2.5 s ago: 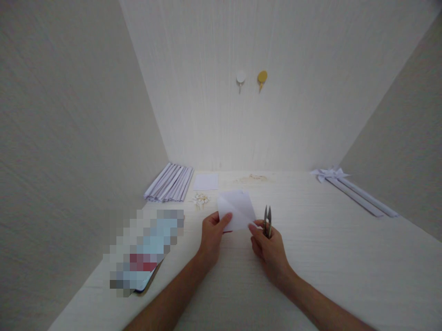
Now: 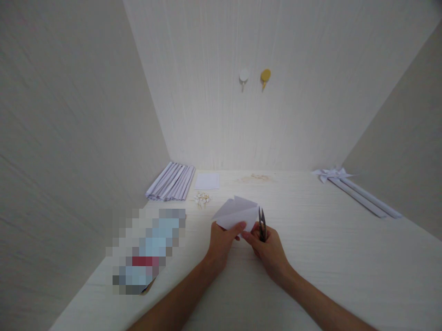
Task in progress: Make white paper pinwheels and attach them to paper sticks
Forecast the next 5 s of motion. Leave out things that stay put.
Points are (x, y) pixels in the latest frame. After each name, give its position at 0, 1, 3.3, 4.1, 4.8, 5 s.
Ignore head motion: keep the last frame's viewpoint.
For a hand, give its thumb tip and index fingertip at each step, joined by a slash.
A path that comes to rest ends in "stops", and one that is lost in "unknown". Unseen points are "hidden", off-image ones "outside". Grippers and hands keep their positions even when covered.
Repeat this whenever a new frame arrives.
white paper square: (237, 213) (245, 215) (228, 207) (232, 210) (220, 203) (216, 203)
metal thread snips: (262, 225) hidden (240, 240) (246, 237) (266, 223) (263, 225)
left hand: (245, 222)/(242, 221) (252, 229)/(251, 221) (239, 220)/(236, 212) (245, 222)/(243, 224) (232, 212)/(229, 216) (230, 209)/(228, 214)
right hand: (242, 230)/(257, 240) (249, 244)/(254, 217) (288, 251)/(283, 236) (241, 241)/(244, 237) (267, 217)/(257, 224) (265, 218)/(255, 223)

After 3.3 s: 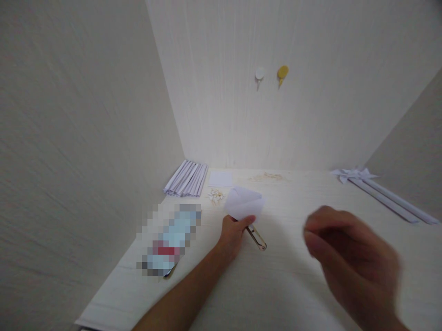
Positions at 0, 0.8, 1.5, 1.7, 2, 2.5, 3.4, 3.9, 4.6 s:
white paper square: (244, 203) (248, 206) (236, 199) (232, 199) (234, 198) (236, 198) (237, 198) (237, 198) (242, 200)
metal thread snips: (256, 236) (262, 233) (283, 220) (280, 222) (263, 230) (258, 229) (257, 227) (256, 227) (275, 216)
left hand: (256, 217)/(252, 209) (261, 219)/(259, 220) (248, 208)/(245, 213) (246, 206)/(243, 211) (247, 208)/(245, 210) (249, 209)/(247, 209) (249, 209)/(248, 209) (250, 210)/(247, 210) (254, 213)/(251, 210)
right hand: (310, 247)/(305, 231) (256, 237)/(260, 233) (284, 214)/(274, 221) (283, 215)/(271, 220) (260, 222)/(256, 237) (254, 226)/(257, 243) (254, 226)/(258, 245) (254, 226)/(258, 243) (264, 215)/(265, 224)

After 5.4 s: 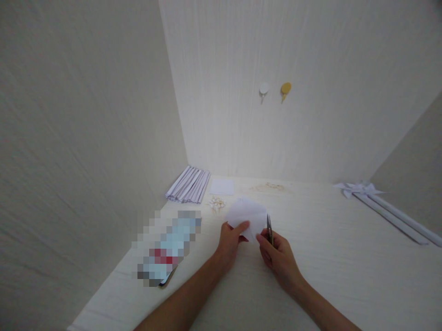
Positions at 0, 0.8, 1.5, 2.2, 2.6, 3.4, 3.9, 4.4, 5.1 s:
metal thread snips: (269, 231) (272, 236) (282, 231) (249, 196) (269, 204) stops
right hand: (256, 233)/(261, 241) (252, 238)/(261, 246) (280, 222)/(274, 225) (259, 201)/(259, 202) (258, 201)/(257, 204) (246, 231)/(250, 239) (250, 236)/(259, 246) (246, 236)/(253, 241) (247, 235)/(253, 242)

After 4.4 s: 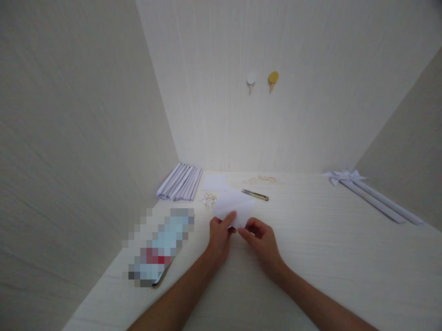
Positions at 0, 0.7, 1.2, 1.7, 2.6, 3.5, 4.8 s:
left hand: (236, 212)/(235, 211) (237, 213)/(236, 213) (231, 207)/(229, 213) (242, 216)/(241, 217) (240, 214)/(237, 218) (245, 217)/(235, 226) (242, 216)/(238, 219)
right hand: (238, 229)/(246, 234) (239, 228)/(246, 234) (248, 218)/(253, 226) (249, 216)/(249, 225) (239, 226)/(243, 227) (241, 224)/(248, 229) (239, 225)/(240, 230)

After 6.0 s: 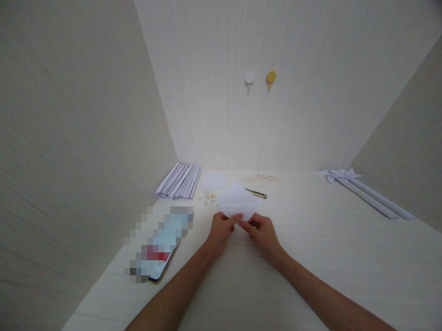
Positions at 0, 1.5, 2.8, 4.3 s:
white paper square: (238, 201) (228, 201) (221, 199) (257, 254)
left hand: (244, 214)/(236, 221) (237, 212)/(231, 207) (233, 208)/(224, 208) (242, 271)/(255, 252)
right hand: (240, 221)/(245, 230) (241, 217)/(241, 224) (242, 218)/(243, 223) (240, 213)/(245, 218)

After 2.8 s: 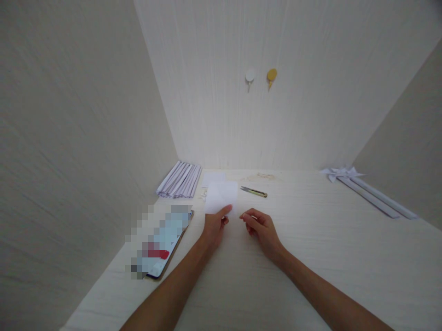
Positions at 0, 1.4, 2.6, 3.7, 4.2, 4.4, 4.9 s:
white paper square: (222, 198) (256, 253) (251, 258) (224, 198) (231, 203) (233, 203) (237, 204)
left hand: (233, 207)/(225, 207) (242, 270)/(255, 251) (234, 274)/(250, 257) (234, 206)/(228, 212) (241, 210)/(237, 211) (241, 211)/(238, 212) (235, 207)/(234, 206)
right hand: (242, 217)/(243, 222) (240, 212)/(245, 217) (219, 190)/(220, 189) (248, 220)/(244, 216) (248, 219)/(247, 199) (246, 219)/(242, 204) (242, 217)/(242, 218)

